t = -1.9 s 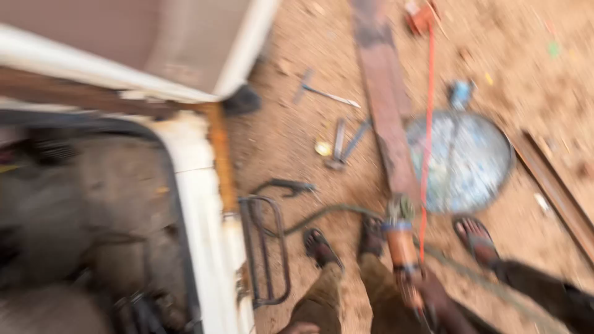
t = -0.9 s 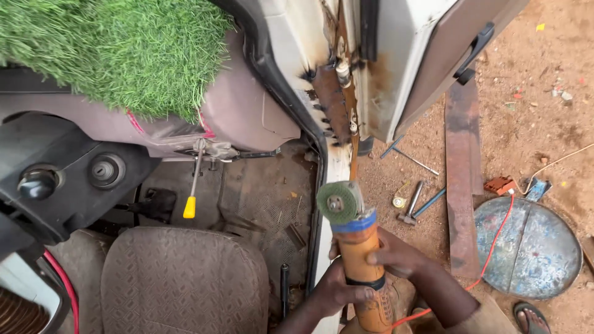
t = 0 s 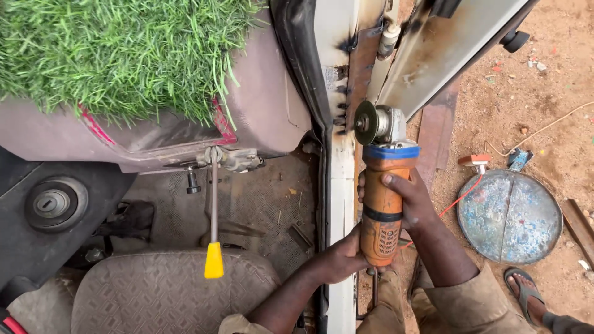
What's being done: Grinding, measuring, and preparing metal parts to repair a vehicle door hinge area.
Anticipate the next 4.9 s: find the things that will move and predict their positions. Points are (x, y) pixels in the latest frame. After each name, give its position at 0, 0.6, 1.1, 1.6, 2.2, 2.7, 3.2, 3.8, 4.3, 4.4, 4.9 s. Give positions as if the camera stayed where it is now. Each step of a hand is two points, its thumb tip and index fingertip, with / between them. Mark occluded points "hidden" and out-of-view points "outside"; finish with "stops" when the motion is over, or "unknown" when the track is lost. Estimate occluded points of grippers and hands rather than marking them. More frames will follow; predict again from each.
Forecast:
orange angle grinder: (385, 184) (369, 172) (369, 171) (370, 168) (370, 164) (373, 163) (373, 161) (378, 165) (377, 161) (371, 155) (372, 157)
left hand: (380, 260)/(387, 224) (393, 250)/(379, 204) (397, 233)/(377, 201) (392, 234)/(376, 201) (393, 236)/(376, 201) (394, 238)/(378, 201) (396, 236)/(378, 196) stops
right hand: (386, 177)/(370, 164) (356, 170)/(359, 157) (355, 171)/(357, 153) (354, 168)/(362, 150) (357, 164)/(361, 149) (359, 163)/(364, 147) (359, 162)/(364, 144) stops

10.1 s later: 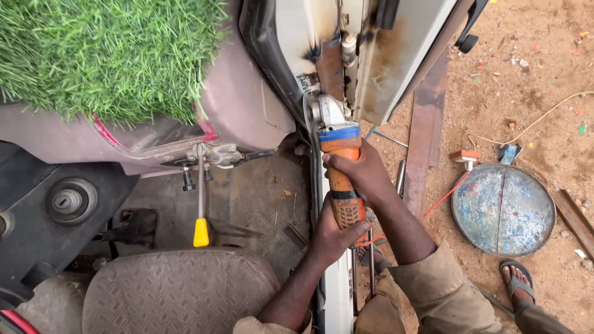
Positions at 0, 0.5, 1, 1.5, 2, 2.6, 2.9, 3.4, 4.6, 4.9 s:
orange angle grinder: (341, 161) (342, 163) (346, 163) (350, 163) (346, 161) (336, 153) (334, 151) (334, 153) (332, 152) (349, 156)
left hand: (367, 223)/(354, 196) (368, 224)/(354, 197) (369, 223)/(356, 196) (369, 223)/(357, 197) (366, 225)/(352, 194) (361, 221)/(347, 186) (362, 221)/(345, 182) (361, 221)/(348, 185) (358, 222)/(347, 188) (368, 229)/(352, 191)
right hand: (329, 159)/(334, 148) (330, 160)/(336, 149) (334, 158)/(338, 149) (336, 157)/(340, 148) (329, 158)/(335, 145) (322, 152)/(329, 135) (320, 152)/(327, 134) (318, 154)/(328, 134) (318, 154)/(329, 133) (334, 158)/(342, 142)

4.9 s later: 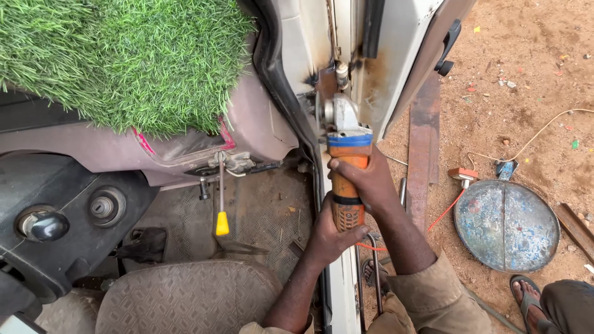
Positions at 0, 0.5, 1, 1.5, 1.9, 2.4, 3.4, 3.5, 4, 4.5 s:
orange angle grinder: (348, 164) (459, 241) (502, 253) (512, 262) (529, 256) (576, 229) hidden hidden hidden hidden
yellow tape measure: hidden (386, 190) (386, 190) (386, 190) (386, 190) (386, 190) (386, 190) (386, 190) (386, 190) (396, 152)
yellow pen: hidden hidden (395, 156) (395, 156) (395, 156) (395, 156) (395, 156) (395, 156) (395, 156) (408, 113)
left hand: (367, 229)/(352, 196) (441, 311)/(428, 253) (511, 318)/(487, 276) (553, 323)/(508, 287) (562, 321)/(529, 293) (429, 267)/(410, 251) (342, 209)/(313, 203) (342, 209)/(313, 206) (355, 202)/(327, 197) (338, 216)/(314, 210)
right hand: (335, 165)/(341, 153) (467, 225)/(442, 218) (511, 240)/(481, 234) (500, 266)/(500, 256) (512, 265)/(513, 252) (558, 241)/(571, 228) unknown

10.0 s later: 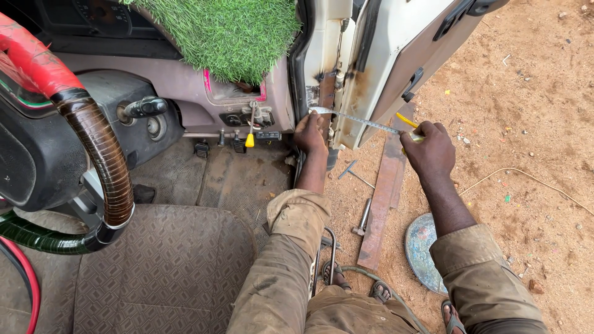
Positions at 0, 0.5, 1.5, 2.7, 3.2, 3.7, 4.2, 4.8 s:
yellow tape measure: (416, 137) (416, 136) (412, 140) (424, 130) (421, 130) (418, 138) (423, 129) (383, 179)
yellow pen: (407, 121) (408, 120) (404, 124) (415, 111) (412, 111) (410, 119) (413, 110) (378, 161)
left hand: (314, 113)/(313, 113) (315, 115)/(314, 114) (314, 114)/(313, 113) (310, 101)/(310, 101) (311, 101)/(311, 102) (308, 103)/(309, 101) (311, 99)/(311, 98) (310, 116)/(309, 116)
right hand: (403, 136)/(417, 137) (402, 136)/(416, 137) (399, 138)/(413, 140) (411, 125)/(425, 129) (408, 126)/(422, 131) (407, 133)/(420, 136) (410, 125)/(424, 127) (378, 164)/(379, 170)

